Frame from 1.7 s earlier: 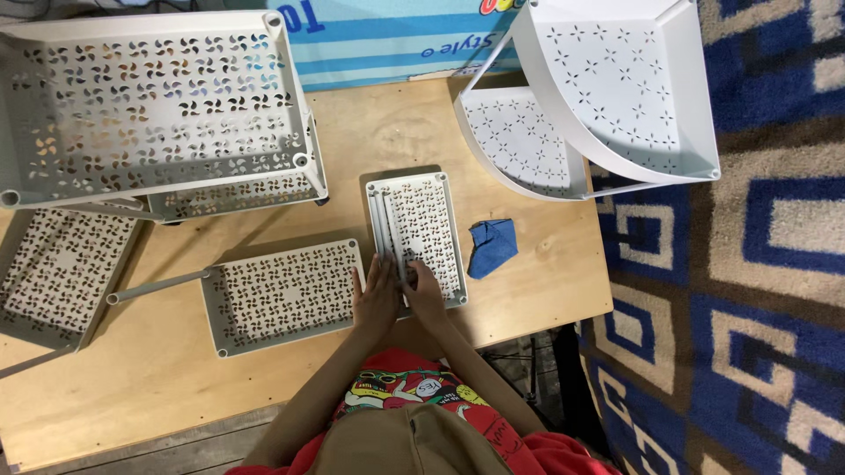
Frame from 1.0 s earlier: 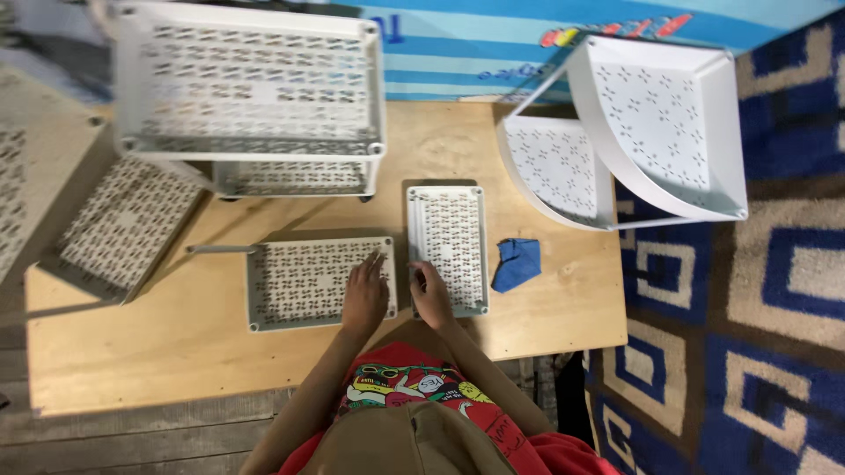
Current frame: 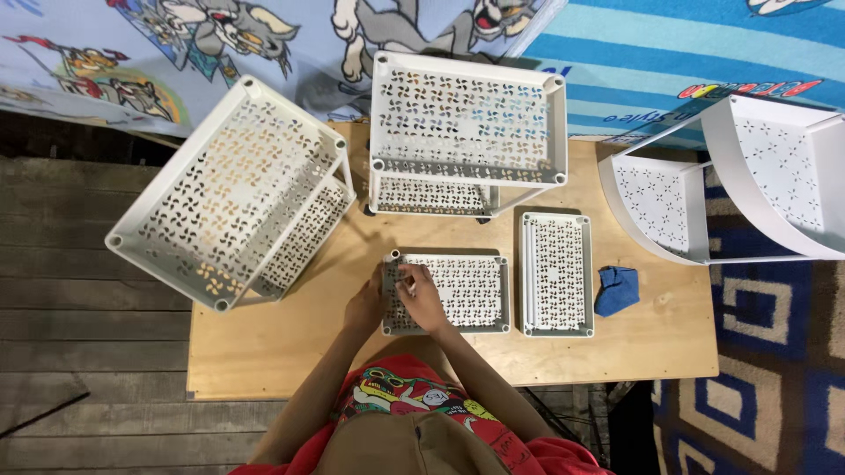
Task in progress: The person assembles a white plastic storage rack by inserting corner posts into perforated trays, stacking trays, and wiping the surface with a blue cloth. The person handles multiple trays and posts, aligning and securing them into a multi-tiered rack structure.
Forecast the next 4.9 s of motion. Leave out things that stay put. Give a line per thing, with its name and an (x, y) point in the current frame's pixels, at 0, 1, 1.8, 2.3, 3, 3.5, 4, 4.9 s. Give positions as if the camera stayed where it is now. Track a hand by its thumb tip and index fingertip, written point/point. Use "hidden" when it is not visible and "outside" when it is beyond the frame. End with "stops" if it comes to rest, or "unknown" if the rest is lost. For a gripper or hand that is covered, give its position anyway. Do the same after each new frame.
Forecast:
white plastic post: (393, 261) (393, 271) (395, 275) (398, 269) (392, 276) (434, 310) (512, 299) (542, 268)
left hand: (387, 294)/(376, 261) (391, 297)/(379, 275) (387, 297)/(376, 278) (385, 298)/(376, 277) (389, 297)/(379, 279) (397, 293)/(378, 264) (460, 303)/(466, 281) (543, 319)/(553, 290)
right hand: (399, 285)/(401, 268) (371, 251)/(373, 266) (376, 266)/(373, 265) (371, 257)/(375, 271) (369, 265)/(378, 274) (415, 300)/(412, 299) (506, 320)/(502, 318) (554, 296)/(558, 287)

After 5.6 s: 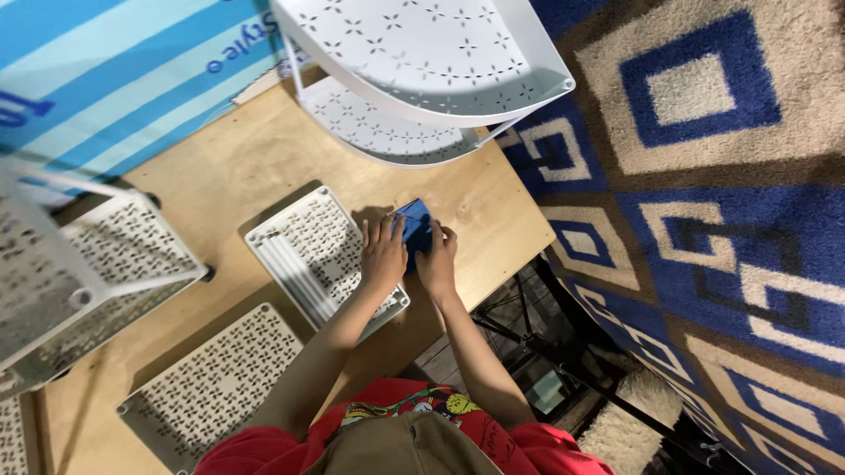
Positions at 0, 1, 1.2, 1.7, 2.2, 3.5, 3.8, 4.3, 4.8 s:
blue cloth: (415, 228) (392, 268) (355, 295) (231, 372) (166, 413) (192, 388) (193, 364) (202, 356) (230, 381)
left hand: (403, 246)/(399, 216) (377, 256)/(372, 247) (332, 285)/(331, 276) (152, 401)/(154, 385) (158, 436)/(151, 422) (152, 429)/(131, 404) (162, 423)/(131, 402) stops
right hand: (419, 254)/(433, 219) (396, 265)/(405, 252) (361, 290)/(364, 277) (267, 363)/(274, 347) (162, 471)/(143, 448) (217, 407)/(192, 394) (201, 385)/(159, 383) (213, 378)/(168, 372) (241, 405)/(212, 395)

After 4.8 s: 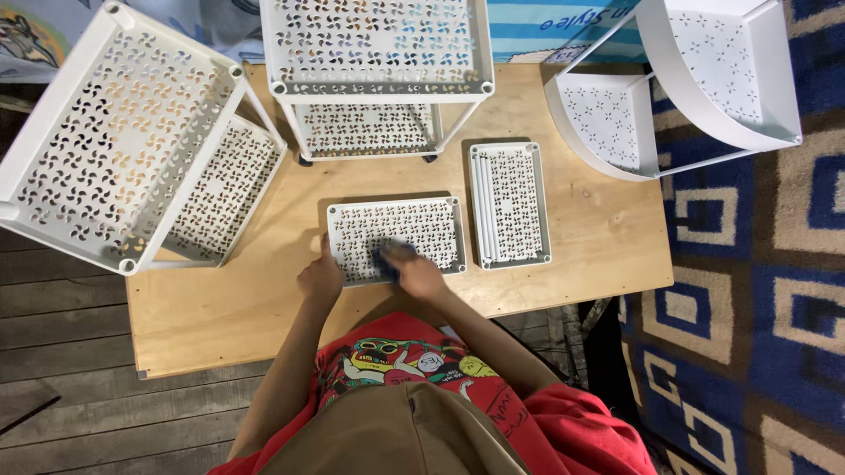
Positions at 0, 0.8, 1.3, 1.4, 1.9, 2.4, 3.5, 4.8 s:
blue cloth: (392, 256) (414, 228) (415, 266) (415, 251) (420, 265) (419, 232) (422, 255) (361, 229)
right hand: (404, 274)/(387, 256) (426, 244)/(405, 221) (424, 276)/(407, 257) (431, 263)/(412, 240) (429, 276)/(410, 256) (427, 246)/(410, 223) (431, 271)/(414, 248) (372, 244)/(351, 230)

